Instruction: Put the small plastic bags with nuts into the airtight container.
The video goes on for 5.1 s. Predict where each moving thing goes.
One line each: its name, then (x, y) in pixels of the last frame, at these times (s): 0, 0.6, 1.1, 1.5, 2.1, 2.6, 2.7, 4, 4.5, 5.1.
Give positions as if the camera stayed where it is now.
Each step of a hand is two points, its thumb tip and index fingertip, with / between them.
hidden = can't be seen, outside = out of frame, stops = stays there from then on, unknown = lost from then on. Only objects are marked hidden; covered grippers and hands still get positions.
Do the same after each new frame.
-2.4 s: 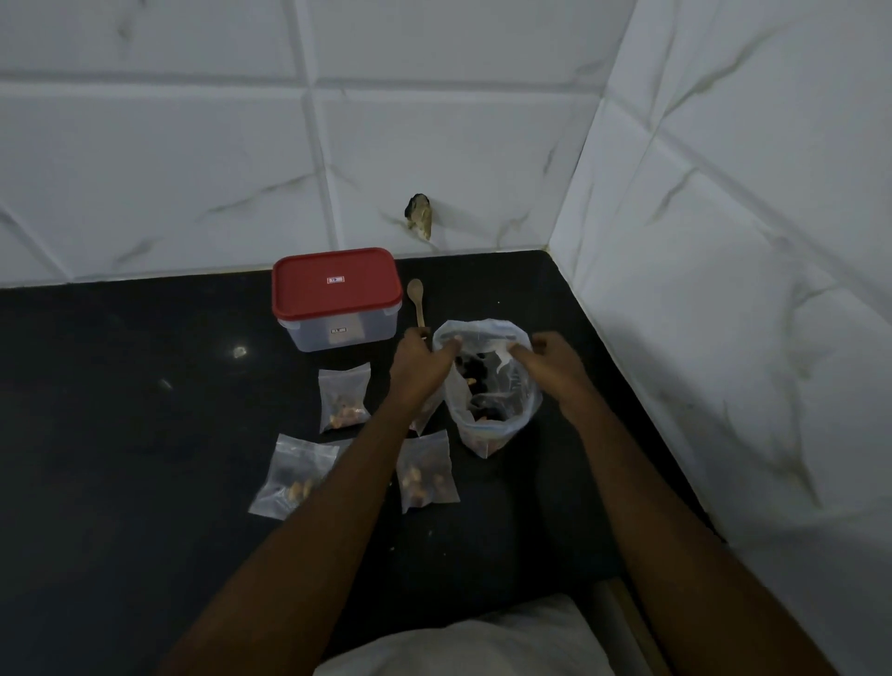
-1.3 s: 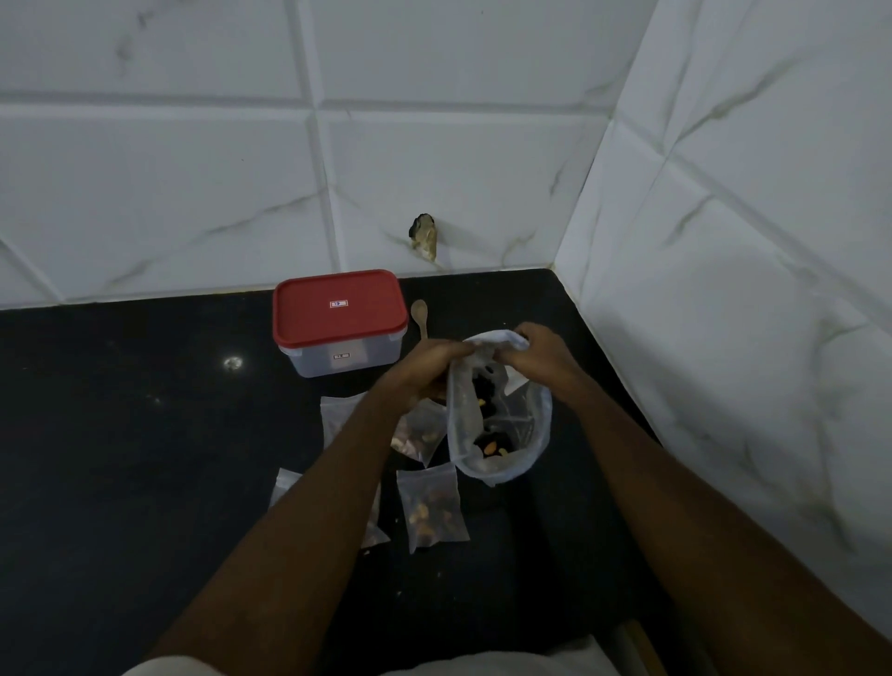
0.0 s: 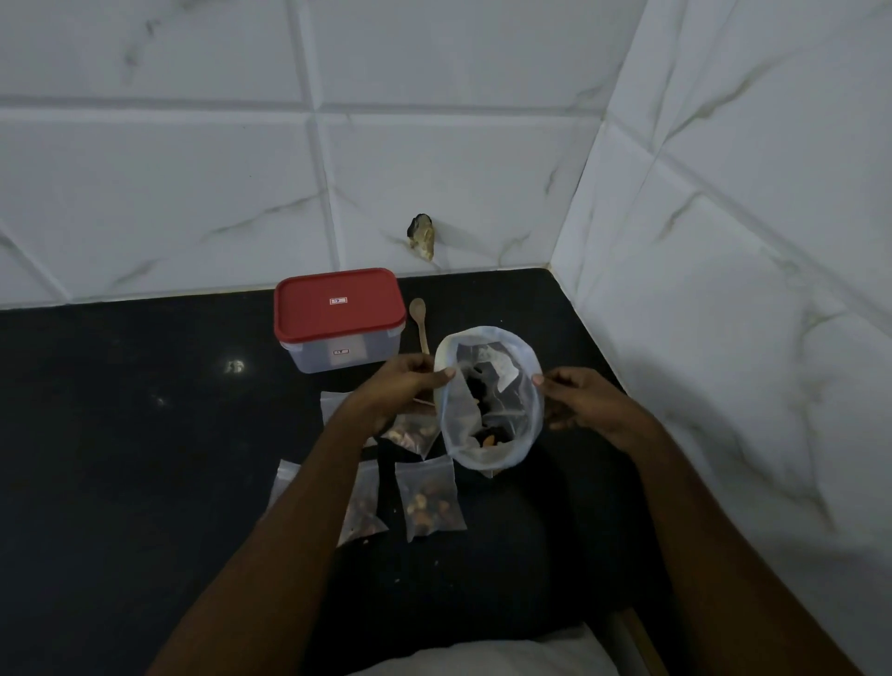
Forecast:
large clear zip bag with blue seal: (489, 400) (489, 401) (489, 396) (480, 391) (481, 396) (485, 393) (489, 392) (500, 389) (512, 384) (502, 384)
left hand: (452, 372)/(452, 374) (460, 425)/(458, 426) (468, 412)/(459, 402) (479, 427)/(454, 402) (445, 389)/(410, 377) (455, 329)/(466, 347) (453, 324)/(466, 347) (452, 328)/(465, 320) (478, 395)/(477, 391) (477, 385)/(470, 384)
right hand: (531, 378)/(528, 389) (528, 419)/(531, 422) (514, 419)/(519, 416) (496, 437)/(511, 410) (532, 406)/(552, 399) (495, 342)/(500, 355) (508, 327)/(499, 353) (532, 337)/(539, 333) (560, 376)/(551, 371) (542, 388)/(544, 401)

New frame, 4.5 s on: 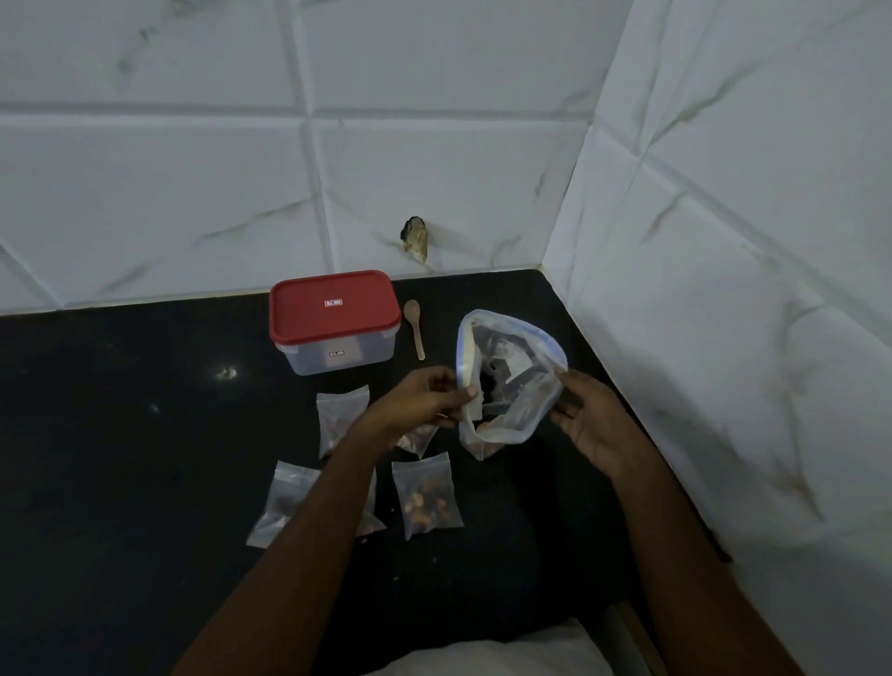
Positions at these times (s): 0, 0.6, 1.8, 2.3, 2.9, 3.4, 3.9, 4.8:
large clear zip bag with blue seal: (506, 382) (496, 382) (494, 387) (481, 390) (485, 371) (493, 388) (490, 386) (495, 368)
left hand: (473, 392)/(472, 389) (472, 383)/(465, 382) (466, 400)/(448, 391) (451, 345)/(424, 346) (454, 315)/(441, 337) (466, 324)/(454, 346) (463, 318)/(469, 310) (451, 338)/(444, 328)
right hand: (553, 372)/(544, 368) (535, 385)/(537, 398) (514, 419)/(530, 414) (526, 360)/(548, 361) (510, 310)/(519, 331) (517, 332)/(528, 346) (511, 335)/(512, 328) (538, 344)/(546, 349)

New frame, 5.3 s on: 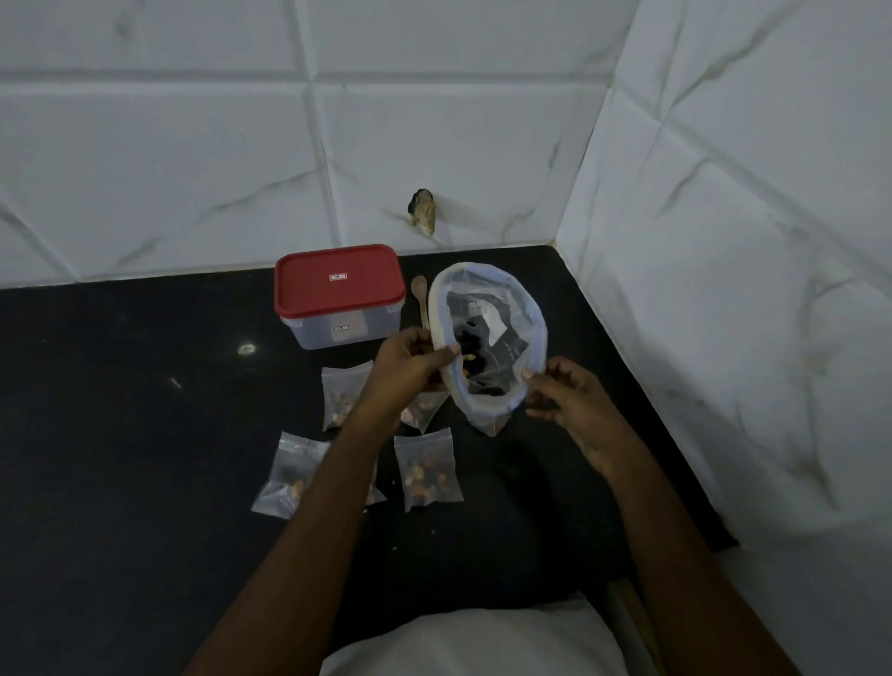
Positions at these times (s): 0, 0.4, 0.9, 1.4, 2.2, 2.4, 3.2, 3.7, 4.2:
left hand: (455, 351)/(448, 347) (458, 331)/(443, 328) (483, 346)/(455, 313) (458, 302)/(422, 280) (459, 293)/(448, 300) (465, 266)/(467, 296) (442, 259)/(430, 262) (458, 309)/(447, 305) (463, 361)/(454, 328)
right hand: (522, 372)/(523, 378) (522, 363)/(520, 363) (529, 357)/(544, 347) (531, 339)/(558, 322) (519, 273)/(508, 300) (515, 267)/(505, 297) (524, 286)/(534, 293) (517, 304)/(524, 312) (536, 322)/(537, 324)

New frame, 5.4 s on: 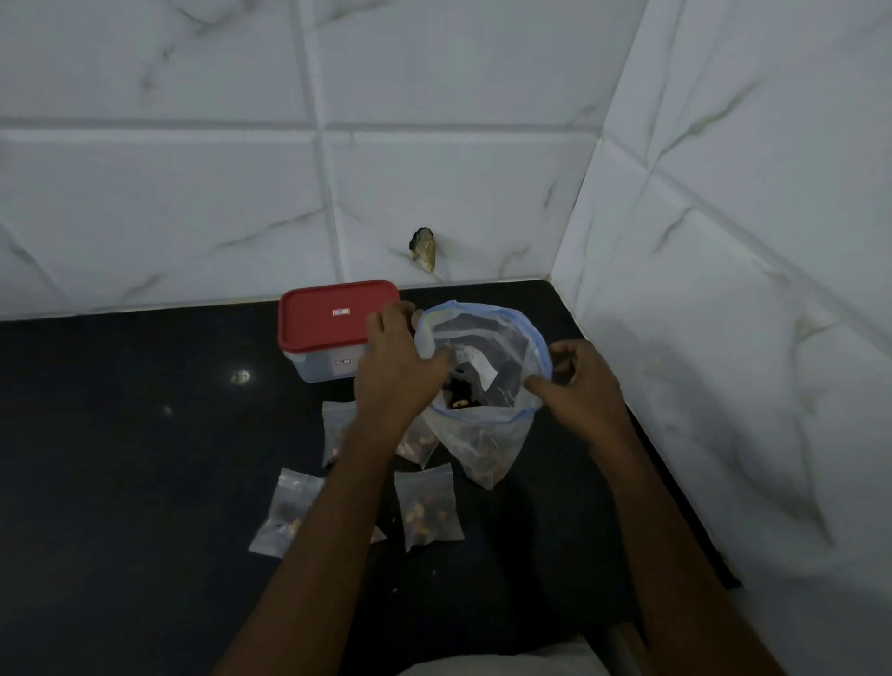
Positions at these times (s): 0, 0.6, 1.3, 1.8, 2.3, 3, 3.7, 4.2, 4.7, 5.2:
large clear zip bag with blue seal: (484, 387) (502, 379) (496, 387) (496, 378) (483, 380) (476, 378) (504, 368) (505, 374) (493, 388) (501, 371)
left hand: (446, 343)/(410, 307) (453, 291)/(449, 325) (447, 326)/(449, 315) (457, 292)/(440, 298) (450, 364)/(444, 361) (470, 393)/(450, 372) (486, 390)/(467, 368) (491, 389)/(467, 350) (468, 318)/(466, 318) (459, 300)/(455, 281)
right hand: (524, 379)/(545, 352) (557, 320)/(558, 314) (528, 339)/(527, 326) (538, 310)/(552, 309) (539, 379)/(534, 379) (509, 426)/(511, 417) (506, 388)/(523, 379) (541, 395)/(553, 369) (531, 342)/(537, 334) (548, 299)/(549, 293)

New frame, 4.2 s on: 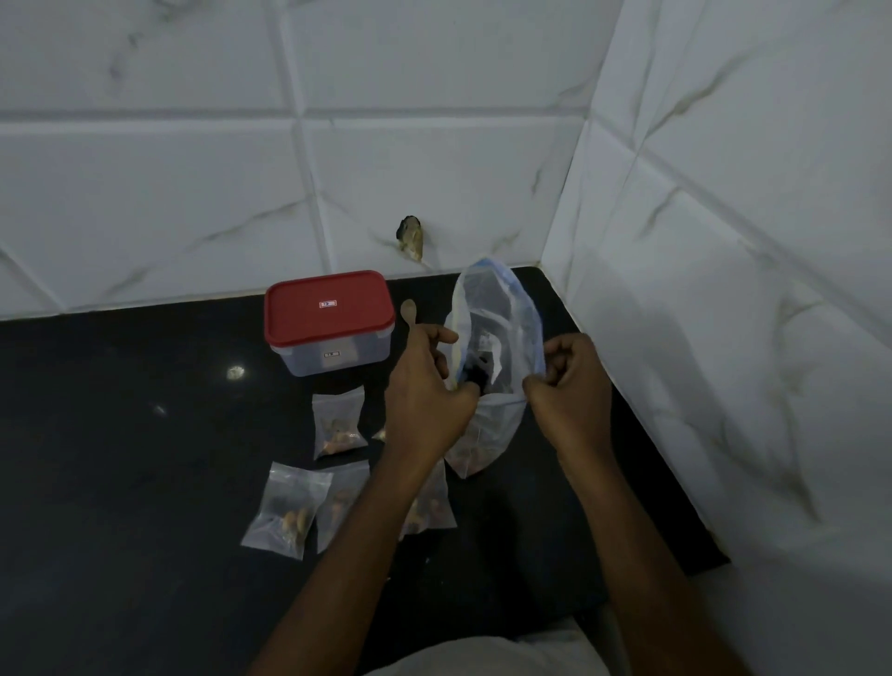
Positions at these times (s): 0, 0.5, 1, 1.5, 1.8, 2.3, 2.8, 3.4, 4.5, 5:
large clear zip bag with blue seal: (492, 362) (481, 376) (489, 359) (482, 359) (485, 359) (501, 354) (490, 354) (464, 345) (487, 346) (489, 355)
left hand: (478, 377)/(453, 339) (454, 306)/(452, 307) (444, 289)/(441, 270) (461, 272)/(452, 285) (434, 283)/(440, 272) (457, 262)/(461, 258) (472, 272)/(443, 255) (463, 342)/(437, 335) (465, 344)/(450, 348) (447, 332)/(431, 305)
right hand: (529, 382)/(540, 356) (518, 329)/(523, 321) (534, 285)/(535, 279) (492, 254)/(494, 290) (512, 293)/(512, 287) (503, 265)/(507, 259) (498, 268)/(509, 253) (495, 325)/(499, 336) (519, 348)/(536, 341) (514, 334)/(558, 303)

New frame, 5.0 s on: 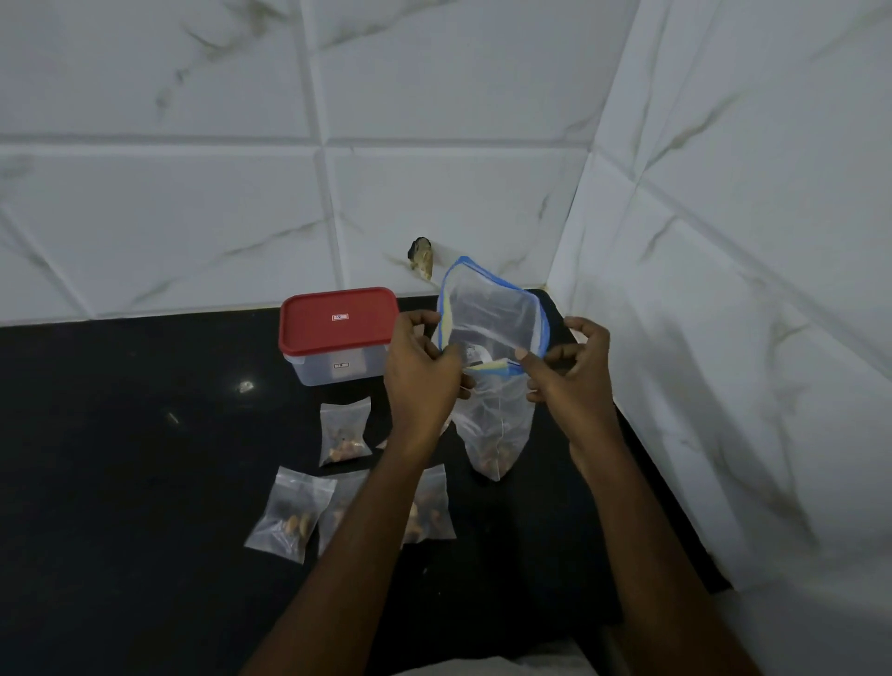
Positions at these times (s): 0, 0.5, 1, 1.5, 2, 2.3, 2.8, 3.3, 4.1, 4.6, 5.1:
large clear zip bag with blue seal: (492, 367) (500, 370) (496, 389) (487, 398) (478, 398) (468, 392) (497, 399) (510, 392) (528, 395) (545, 390) (545, 372)
left hand: (453, 344)/(438, 318) (489, 380)/(488, 363) (494, 359)/(496, 351) (473, 339)/(470, 334) (456, 326)/(432, 327) (433, 306)/(430, 298) (466, 300)/(464, 319) (483, 311)/(485, 310) (485, 359)/(469, 333) (463, 412)/(456, 385) (448, 414)/(451, 405)
right hand: (516, 348)/(559, 319) (534, 369)/(534, 356) (512, 336)/(511, 333) (520, 330)/(530, 329) (527, 331)/(521, 330) (545, 358)/(541, 339) (550, 315)/(553, 330) (547, 326)/(561, 303) (497, 301)/(497, 291) (496, 286)/(499, 282) (524, 273)/(522, 269)

